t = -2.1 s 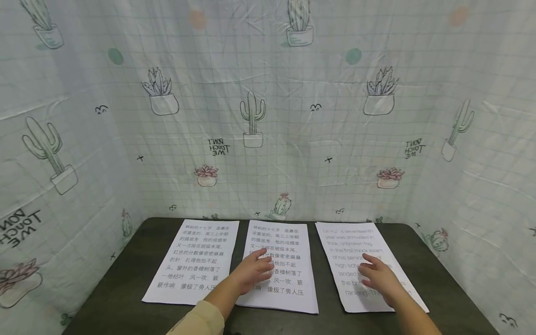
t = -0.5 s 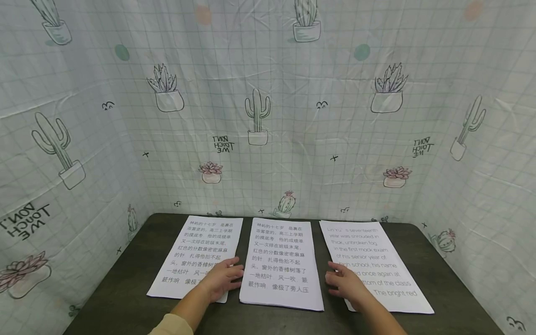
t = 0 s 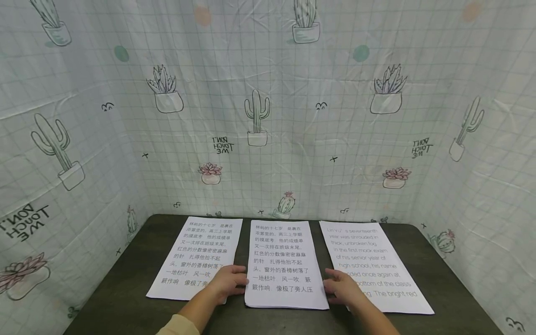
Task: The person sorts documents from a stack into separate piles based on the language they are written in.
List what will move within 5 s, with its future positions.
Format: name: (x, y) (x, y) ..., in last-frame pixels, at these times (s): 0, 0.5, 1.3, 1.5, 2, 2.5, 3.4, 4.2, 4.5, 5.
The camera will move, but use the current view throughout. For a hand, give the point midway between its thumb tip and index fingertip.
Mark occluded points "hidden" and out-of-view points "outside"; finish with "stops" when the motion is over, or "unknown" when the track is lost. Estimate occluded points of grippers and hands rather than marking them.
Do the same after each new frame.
sheet with large Chinese text: (284, 261) (284, 261) (284, 260) (285, 260) (286, 261) (288, 254) (272, 240) (233, 242) (222, 243) (206, 246)
left hand: (256, 274) (261, 277) (259, 271) (260, 270) (261, 271) (263, 264) (243, 256) (203, 259) (190, 260) (173, 262)
right hand: (332, 275) (327, 280) (325, 280) (326, 281) (326, 280) (330, 274) (318, 259) (279, 260) (266, 260) (248, 263)

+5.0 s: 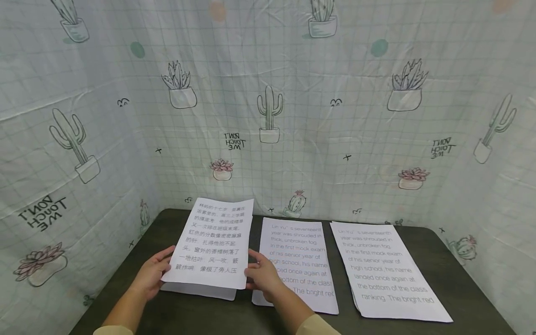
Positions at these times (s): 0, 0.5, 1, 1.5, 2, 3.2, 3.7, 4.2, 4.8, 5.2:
sheet with large Chinese text: (215, 240) (210, 243) (210, 249) stops
left hand: (183, 255) (178, 254) (178, 257) (179, 258) (178, 255) (211, 238) (231, 236) (249, 241) (256, 251) (259, 259)
right hand: (256, 260) (248, 261) (246, 266) (245, 270) (247, 268) (266, 248) (292, 245) (321, 247) (344, 259) (347, 271)

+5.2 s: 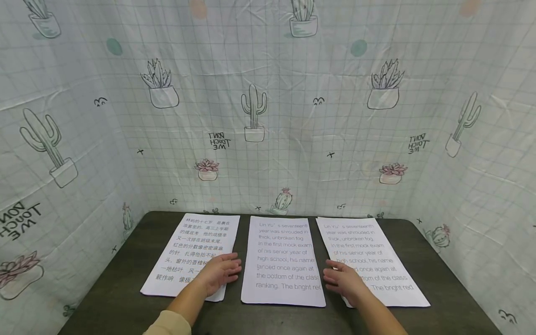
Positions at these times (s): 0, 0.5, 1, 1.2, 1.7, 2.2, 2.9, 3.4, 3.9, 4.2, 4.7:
sheet with English text: (281, 258) (281, 258) (282, 259) (281, 259) (281, 258) (282, 255) (285, 247) (289, 237) (289, 231) (295, 226) (309, 225)
left hand: (247, 258) (251, 268) (256, 273) (258, 272) (257, 271) (257, 266) (261, 259) (264, 256) (265, 249) (269, 245) (281, 242)
right hand: (333, 264) (330, 270) (323, 273) (321, 274) (321, 273) (321, 273) (322, 271) (324, 267) (331, 256) (339, 251) (357, 246)

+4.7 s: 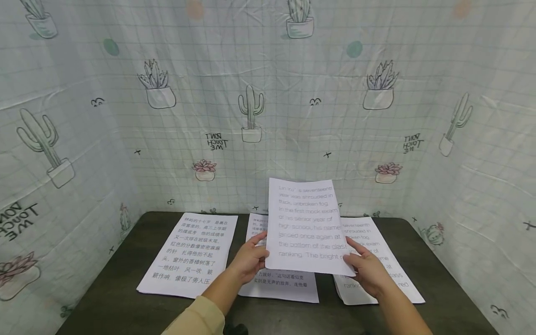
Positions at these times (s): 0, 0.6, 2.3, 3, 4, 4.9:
sheet with English text: (306, 224) (327, 226) (362, 245) (362, 255) stops
left hand: (278, 241) (300, 242) (339, 259) (342, 269) (347, 269) (309, 250)
right hand: (353, 245) (376, 247) unknown

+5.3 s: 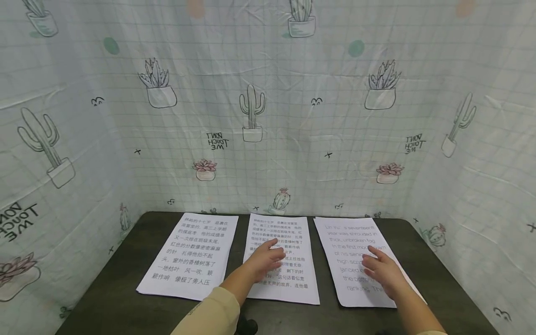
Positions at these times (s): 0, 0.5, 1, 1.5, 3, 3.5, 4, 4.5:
left hand: (290, 246) (265, 246) (248, 249) (249, 256) (258, 267) (256, 268) (257, 266) (259, 259)
right hand: (375, 250) (353, 249) (335, 252) (328, 259) (323, 271) stops

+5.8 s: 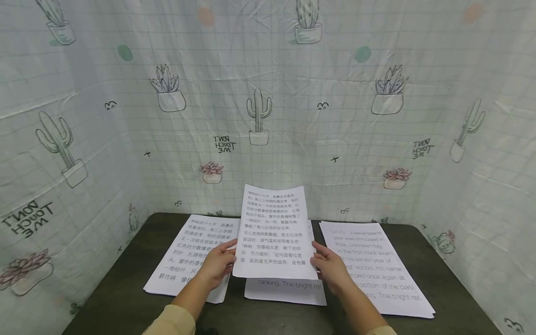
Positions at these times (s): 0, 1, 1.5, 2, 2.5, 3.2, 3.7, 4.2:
sheet with small dense Chinese text: (275, 231) (230, 232) (215, 237) (202, 245) (202, 249) (202, 254) stops
left hand: (246, 248) (200, 249) (184, 253) (171, 256) (171, 257) (171, 260) (169, 260) (169, 255)
right hand: (321, 250) (276, 250) (258, 254) (244, 258) (241, 262) stops

